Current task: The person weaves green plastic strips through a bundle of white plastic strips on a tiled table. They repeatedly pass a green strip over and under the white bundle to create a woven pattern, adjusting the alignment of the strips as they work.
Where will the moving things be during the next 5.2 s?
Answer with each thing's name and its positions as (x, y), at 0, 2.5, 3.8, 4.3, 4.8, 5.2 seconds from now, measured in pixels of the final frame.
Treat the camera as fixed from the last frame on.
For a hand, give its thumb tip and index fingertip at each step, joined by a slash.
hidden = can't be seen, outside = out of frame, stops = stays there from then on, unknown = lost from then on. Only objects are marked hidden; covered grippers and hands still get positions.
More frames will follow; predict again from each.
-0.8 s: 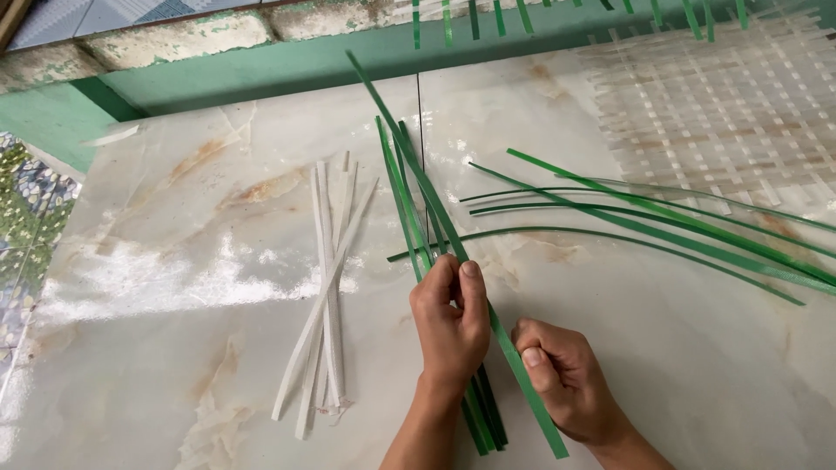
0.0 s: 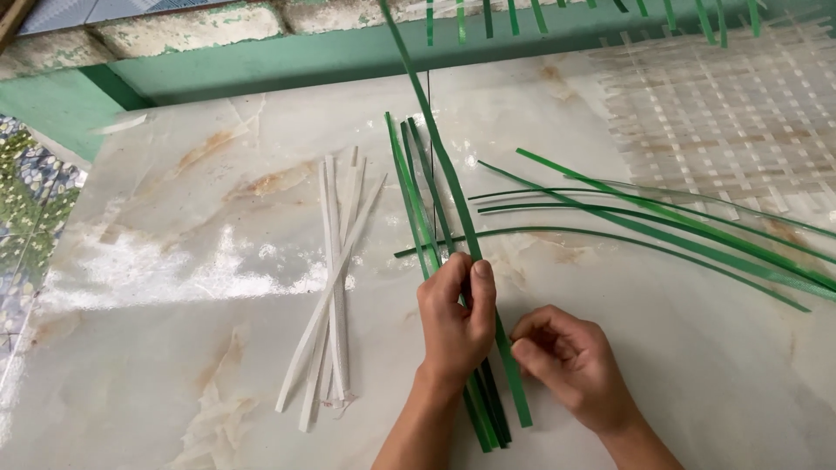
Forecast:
long green plastic strip: (461, 209) (479, 205) (480, 201) (474, 198) (477, 206) (490, 217)
left hand: (479, 264)/(464, 301) (494, 265)/(479, 301) (492, 264)/(477, 299) (488, 262)/(474, 298) (490, 264)/(476, 300) (497, 262)/(482, 297)

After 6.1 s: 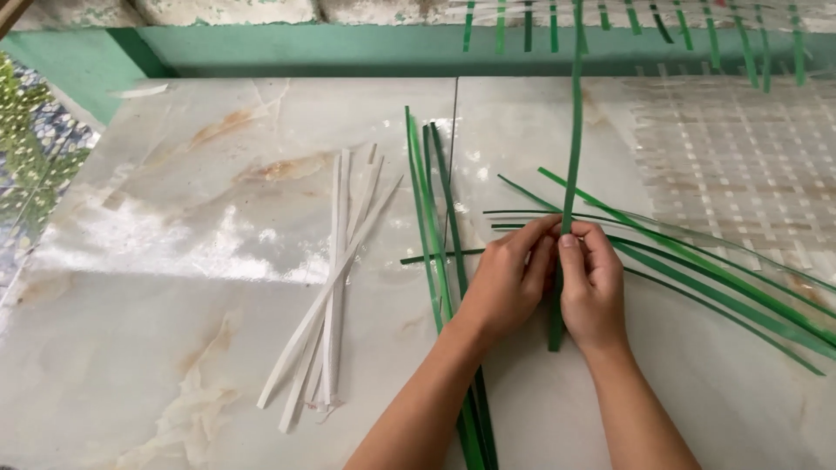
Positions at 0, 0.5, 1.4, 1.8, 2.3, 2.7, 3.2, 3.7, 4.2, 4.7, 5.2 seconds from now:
long green plastic strip: (573, 170) (665, 211) (695, 193) (668, 182) (628, 191) (591, 199) (577, 199) (583, 193) (601, 183) (597, 174) (579, 188)
left hand: (549, 239)/(562, 215) (582, 265)/(608, 238) (553, 271)/(564, 244) (568, 268)/(575, 259) (572, 283)/(583, 268) (581, 294)/(581, 290) (583, 302)/(580, 297) (581, 299)/(575, 302) (590, 302)/(582, 297) (576, 293)/(574, 292) (562, 288)/(570, 289)
right hand: (570, 236)/(550, 235) (636, 272)/(617, 262) (585, 249)/(575, 245) (597, 251)/(583, 248) (603, 253)/(594, 259) (602, 255)/(585, 260) (597, 262)/(581, 266) (596, 259)/(586, 267) (598, 258)/(597, 265) (599, 261)/(597, 272) (585, 256)/(580, 264)

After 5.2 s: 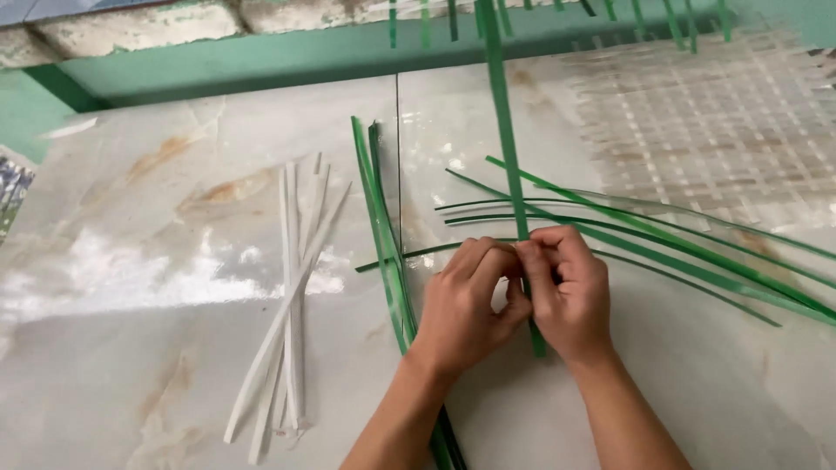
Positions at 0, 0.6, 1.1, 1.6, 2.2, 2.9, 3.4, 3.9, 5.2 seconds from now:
long green plastic strip: (513, 176) (550, 189) (571, 184) (532, 194) (545, 187) (529, 183) (574, 188) (642, 163) (559, 184)
left hand: (509, 279)/(515, 279) (517, 287)/(523, 283) (534, 290)/(541, 280) (539, 301)/(531, 294) (542, 298)/(535, 291) (524, 300)/(512, 307) (543, 286)/(538, 291) (517, 273)/(508, 293) (527, 282)/(531, 274)
right hand: (529, 243)/(526, 251) (552, 240)/(546, 252) (565, 246)/(560, 259) (546, 250)/(545, 279) (553, 248)/(548, 272) (544, 250)/(541, 271) (568, 242)/(562, 262) (559, 249)/(558, 264) (558, 232)/(545, 248)

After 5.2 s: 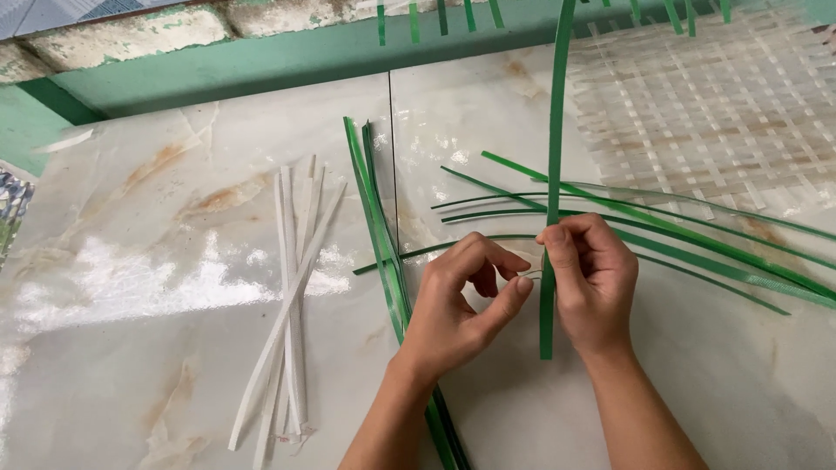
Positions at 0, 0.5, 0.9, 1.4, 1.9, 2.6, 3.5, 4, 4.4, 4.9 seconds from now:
long green plastic strip: (554, 176) (516, 193) (525, 181) (505, 183) (485, 188) (555, 181) (496, 186) (513, 184) (570, 170) (569, 167)
left hand: (523, 279)/(527, 270) (523, 269)/(498, 264) (503, 252)/(508, 271) (513, 278)/(510, 277) (499, 286)/(495, 298) (496, 288)/(492, 306) (504, 282)/(500, 290) (510, 282)/(508, 302) (508, 293)/(505, 308) (543, 302)/(552, 288)
right hand: (555, 226)/(542, 243) (530, 232)/(516, 247) (538, 228)/(524, 243) (518, 233)/(509, 247) (507, 242)/(500, 259) (535, 232)/(535, 251) (509, 243)/(504, 263) (521, 244)/(516, 258) (569, 216)/(561, 230) (565, 217)/(555, 231)

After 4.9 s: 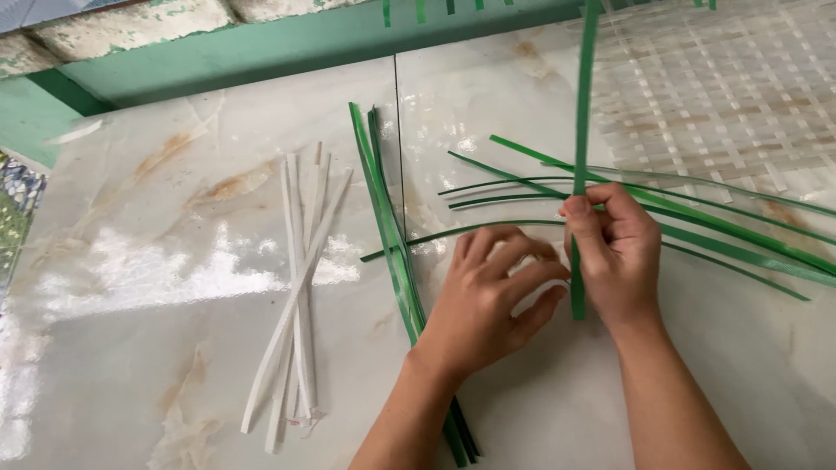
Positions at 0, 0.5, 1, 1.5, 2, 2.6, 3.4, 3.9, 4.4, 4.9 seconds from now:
long green plastic strip: (581, 146) (563, 145) (630, 138) (602, 140) (567, 144) (613, 140) (638, 136) (567, 150) (554, 175) (472, 244)
left hand: (553, 284)/(563, 270) (556, 289)/(547, 296) (566, 290)/(546, 298) (553, 290)/(545, 296) (561, 295)/(551, 304) (543, 304)/(535, 318) (523, 269)/(527, 275) (542, 281)/(537, 268) (542, 356)/(536, 350) (441, 205)/(443, 190)
right hand: (576, 198)/(566, 213) (564, 202)/(557, 217) (606, 187)/(595, 200) (589, 194)/(579, 204) (566, 197)/(556, 209) (594, 188)/(581, 198) (618, 180)/(604, 186) (573, 204)/(549, 224) (555, 210)/(539, 227) (485, 293)/(493, 302)

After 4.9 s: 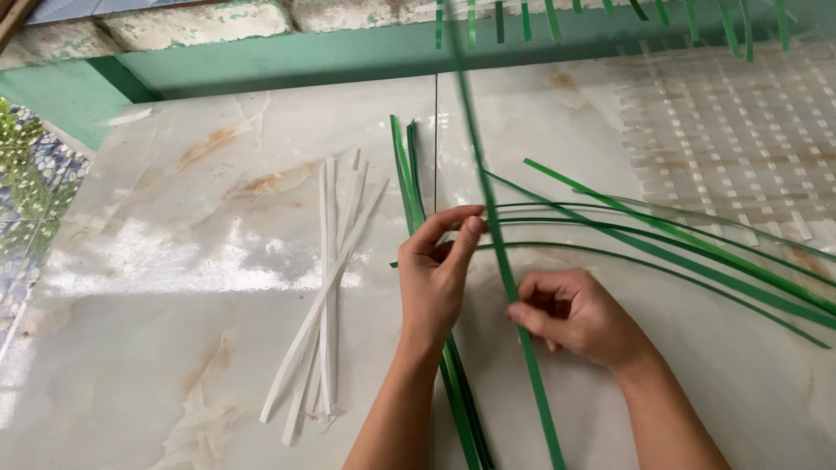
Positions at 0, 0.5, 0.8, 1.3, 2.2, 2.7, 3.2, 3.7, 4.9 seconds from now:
long green plastic strip: (503, 261) (486, 250) (482, 251) (549, 228) (578, 202) (580, 205) (469, 255) (463, 265) (560, 195)
left hand: (482, 220)/(484, 207) (475, 224)/(472, 199) (465, 221)/(464, 199) (463, 214)/(466, 193) (564, 281)/(558, 272) (562, 290)/(553, 287) (425, 203)/(451, 211) (407, 215)/(412, 235) (431, 212)/(454, 202)
right hand: (512, 310)/(519, 319) (502, 318)/(509, 335) (503, 319)/(501, 333) (550, 249)/(537, 255) (626, 217)/(616, 259) (569, 242)/(563, 235) (508, 311)/(507, 311) (508, 308)/(507, 312) (560, 239)/(550, 233)

